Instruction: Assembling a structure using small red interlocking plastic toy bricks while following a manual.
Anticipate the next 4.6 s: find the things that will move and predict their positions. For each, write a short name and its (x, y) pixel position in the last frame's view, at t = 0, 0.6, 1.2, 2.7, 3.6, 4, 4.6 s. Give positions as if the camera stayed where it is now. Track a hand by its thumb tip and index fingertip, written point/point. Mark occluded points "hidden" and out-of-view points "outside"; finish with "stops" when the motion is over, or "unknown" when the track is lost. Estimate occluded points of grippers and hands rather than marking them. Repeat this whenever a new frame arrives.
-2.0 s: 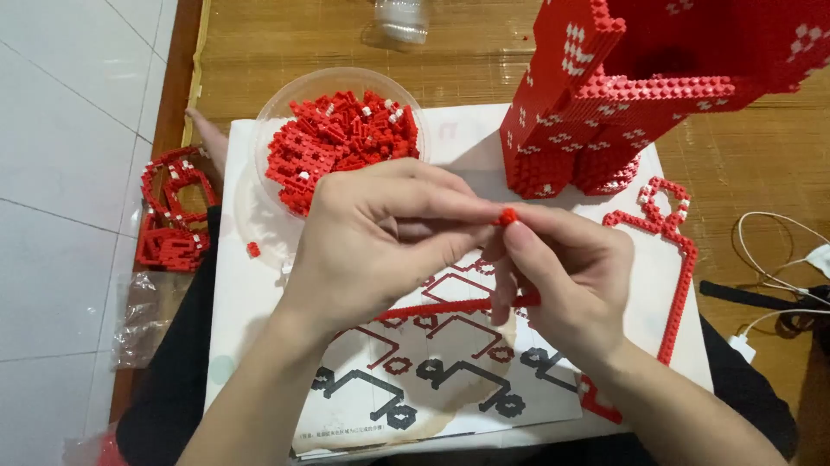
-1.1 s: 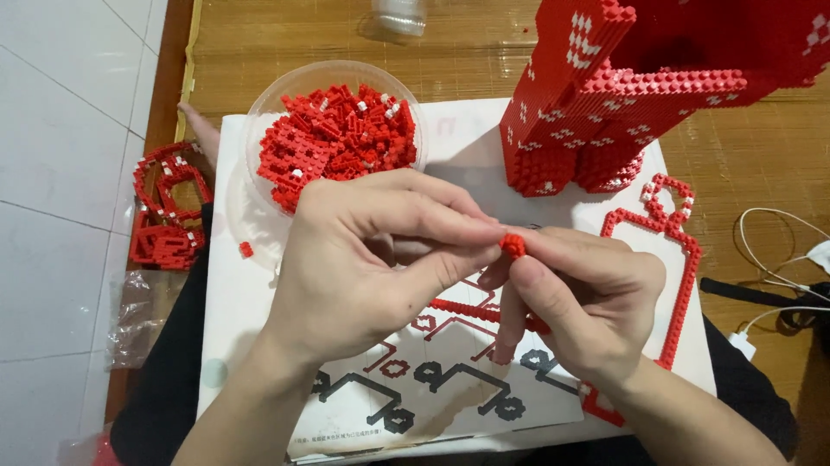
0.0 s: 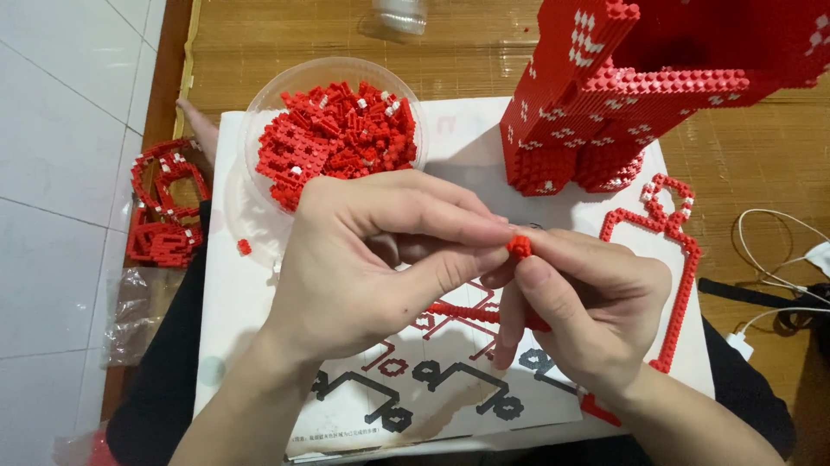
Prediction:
L-shaped red brick strip: (482, 315) (491, 313) (495, 312) (524, 378) (518, 345) (532, 343) (577, 366)
paper instruction manual: (434, 347) (434, 347) (434, 347) (434, 347) (434, 347) (434, 347) (455, 344)
short red brick piece: hidden hidden hidden (521, 270) (528, 239) (520, 232) (623, 258)
left hand: (499, 259)/(504, 233) (513, 243)/(515, 220) (514, 246)/(519, 225) (509, 288)/(508, 261) (526, 251)/(523, 228) (519, 256)/(519, 212) (449, 272)/(470, 262)
right hand: (525, 266)/(499, 230) (540, 265)/(518, 224) (543, 264)/(518, 224) (548, 281)/(523, 276) (553, 261)/(526, 239) (551, 244)/(521, 240) (635, 254)/(614, 270)

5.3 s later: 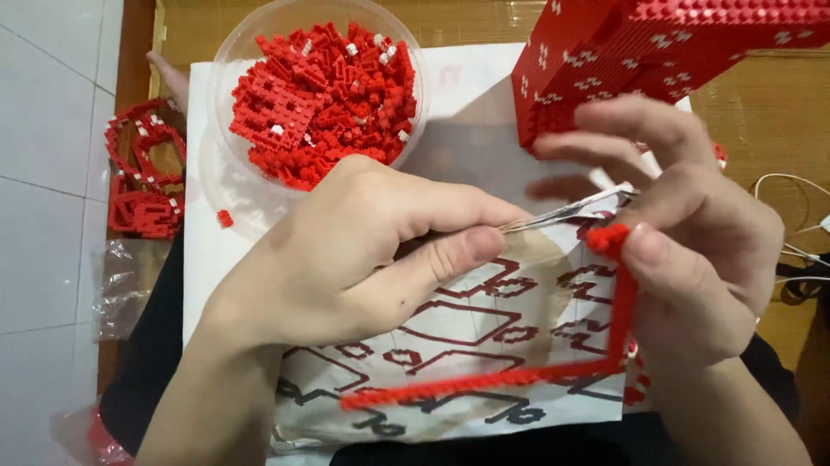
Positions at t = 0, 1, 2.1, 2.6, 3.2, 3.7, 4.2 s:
L-shaped red brick strip: (532, 375) (488, 360) (501, 361) (505, 363) (488, 350) (476, 320) (474, 347)
paper instruction manual: (454, 324) (455, 320) (452, 330) (445, 330) (444, 322) (437, 309) (440, 317)
short red brick piece: (599, 238) (559, 251) (531, 247) (519, 247) (512, 235) (510, 205) (465, 194)
left hand: (503, 240)/(538, 242) (519, 257)/(553, 209) (536, 262)/(552, 218) (523, 257)/(546, 224) (517, 250)/(536, 213) (500, 215)/(495, 202) (469, 182)/(478, 156)
right hand: (634, 235)/(611, 252) (601, 261)/(575, 245) (572, 259)/(540, 252) (562, 258)/(535, 257) (550, 241)/(530, 236) (513, 230)/(503, 216) (541, 236)/(516, 221)

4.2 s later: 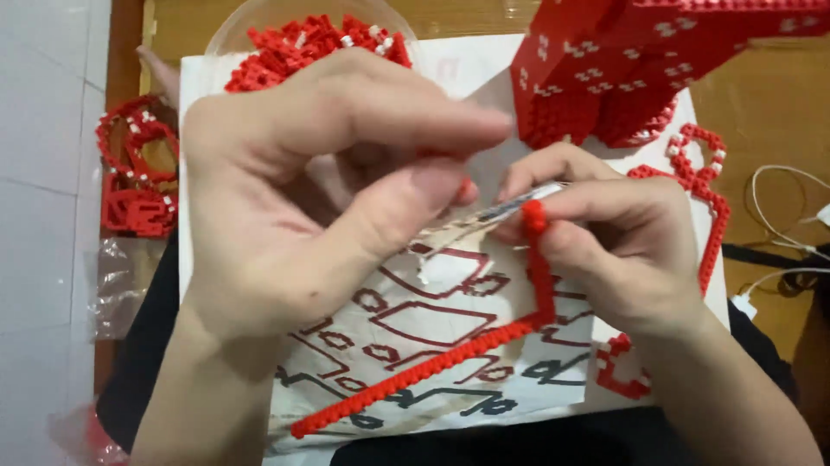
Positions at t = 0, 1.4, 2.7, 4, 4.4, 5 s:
L-shaped red brick strip: (473, 347) (518, 362) (593, 356) (546, 350) (477, 317) (474, 322)
paper instruction manual: (438, 317) (449, 331) (456, 357) (456, 326) (439, 313) (441, 312)
short red brick piece: (464, 189) (498, 207) hidden (500, 216) (519, 217) (514, 221)
left hand: (468, 176)/(478, 149) (474, 187)/(481, 159) (472, 228)/(478, 201) (510, 224)/(520, 193) (515, 224)/(526, 192) (511, 212)/(521, 196)
right hand: (542, 232)/(516, 216) (617, 223)/(562, 249) (639, 199)/(596, 254) (620, 201)/(571, 236) (533, 233)/(533, 210) (503, 225)/(515, 224)

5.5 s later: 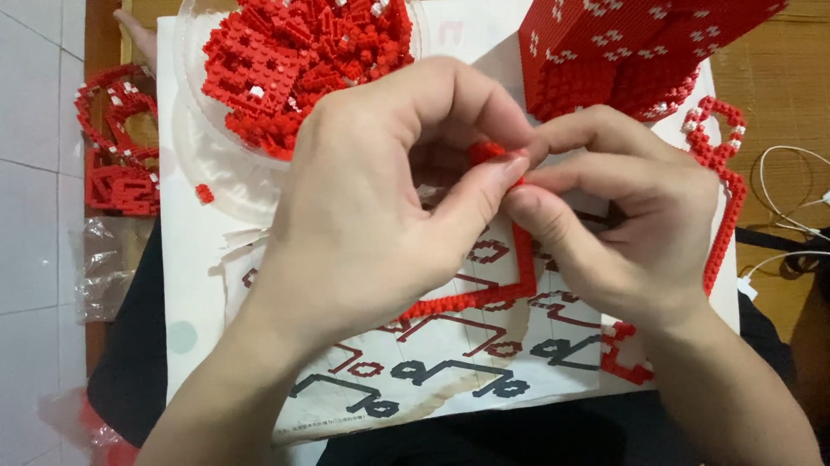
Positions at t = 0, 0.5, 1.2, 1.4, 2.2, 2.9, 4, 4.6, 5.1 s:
L-shaped red brick strip: (467, 300) (501, 380) (465, 266) (496, 286) (509, 286) (508, 276) (503, 307) (499, 325) (504, 324)
paper instruction manual: (431, 324) (451, 315) (433, 305) stops
tiny red brick: hidden hidden hidden hidden hidden (442, 173) (406, 228) stops
red and white brick piece: hidden hidden hidden hidden hidden hidden hidden (426, 81) (572, 190)
left hand: (522, 166)/(526, 150) (559, 206)/(549, 168) (519, 153)/(535, 123) (515, 162)/(508, 139) (533, 163)/(506, 158) (420, 104)/(449, 115) (344, 32)/(330, 25) (435, 77)/(431, 31) (565, 231)/(556, 168)
right hand: (511, 184)/(513, 189) (773, 180)/(544, 214) (522, 161)/(499, 193) (534, 155)/(524, 212) (526, 154)/(532, 213) (531, 134)/(535, 203) (560, 155)/(534, 230) (582, 156)/(530, 223) (612, 193)/(563, 243)

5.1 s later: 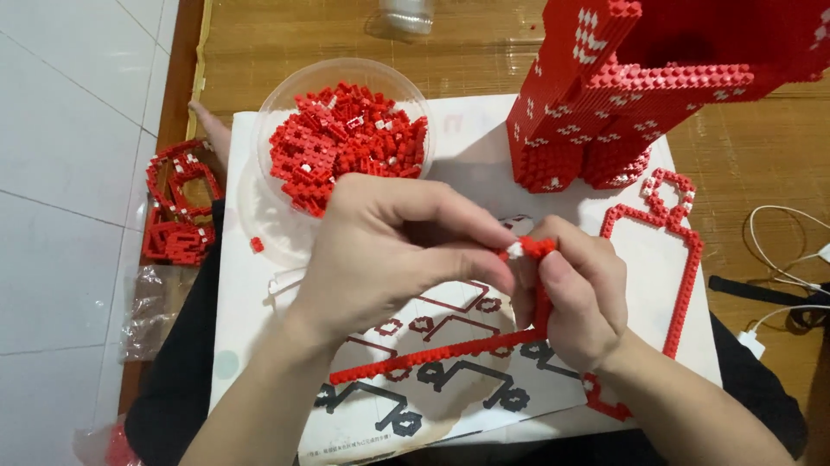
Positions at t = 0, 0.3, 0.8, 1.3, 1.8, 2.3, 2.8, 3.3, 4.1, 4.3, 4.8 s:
L-shaped red brick strip: (480, 344) (473, 350) (478, 346) (473, 345) (475, 345) (478, 346) (490, 344) (484, 340) (485, 342) (485, 334) (506, 297)
small red brick: hidden hidden hidden hidden hidden (405, 172) (543, 248) (532, 239) (530, 241) (527, 237) (529, 268)
left hand: (508, 276)/(501, 238) (285, 98)/(303, 84) (315, 133)/(335, 120) (330, 133)/(356, 113) (275, 143)/(330, 144) (390, 176)/(403, 163) (528, 255)/(537, 241) (524, 251)/(520, 236) (520, 252)/(516, 241) (517, 244)/(512, 243) (514, 268)/(537, 251)
right hand: (543, 253)/(523, 288) (512, 257)/(504, 292) (500, 263)/(498, 296) (492, 267)/(498, 299) (493, 264)/(494, 295) (507, 253)/(501, 289) (539, 260)/(515, 287) (539, 251)/(518, 277) (534, 251)/(512, 276) (535, 247)/(502, 269) (539, 278)/(521, 263)

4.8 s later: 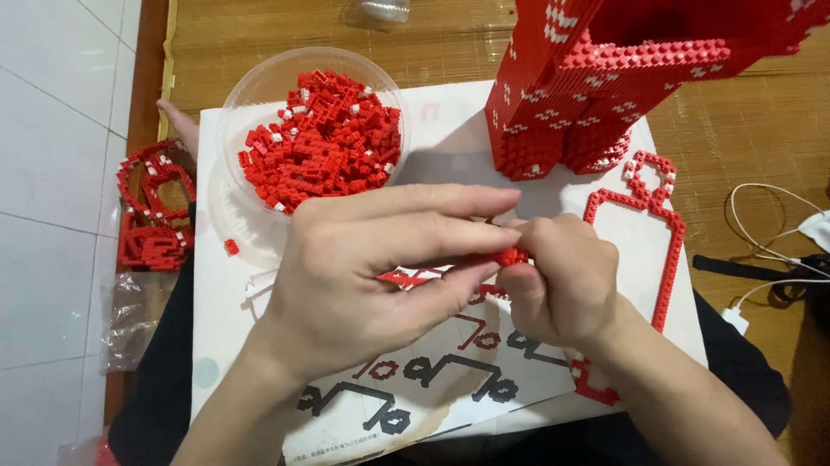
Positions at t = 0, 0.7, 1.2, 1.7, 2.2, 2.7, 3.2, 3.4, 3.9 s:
L-shaped red brick strip: (482, 289) (445, 308) (444, 322) (431, 330) (432, 333) (427, 332) (436, 323) (432, 324) (425, 340)
small red brick: (504, 258) (471, 238) (463, 231) (458, 234) (456, 231) (457, 229) (460, 221) hidden hidden
left hand: (487, 259)/(508, 240) (462, 237)/(482, 219) (441, 232)/(459, 228) (433, 236)/(451, 231) (428, 231)/(450, 228) (436, 229)/(454, 225) (437, 224)/(455, 218) (442, 222)/(461, 217) (441, 235)/(458, 223)
right hand: (517, 267)/(500, 252) (479, 254)/(479, 259) (464, 244)/(472, 258) (456, 247)/(465, 263) (455, 247)/(464, 261) (457, 243)/(463, 256) (460, 235)/(450, 231) (462, 232)/(448, 220) (453, 236)/(449, 253)

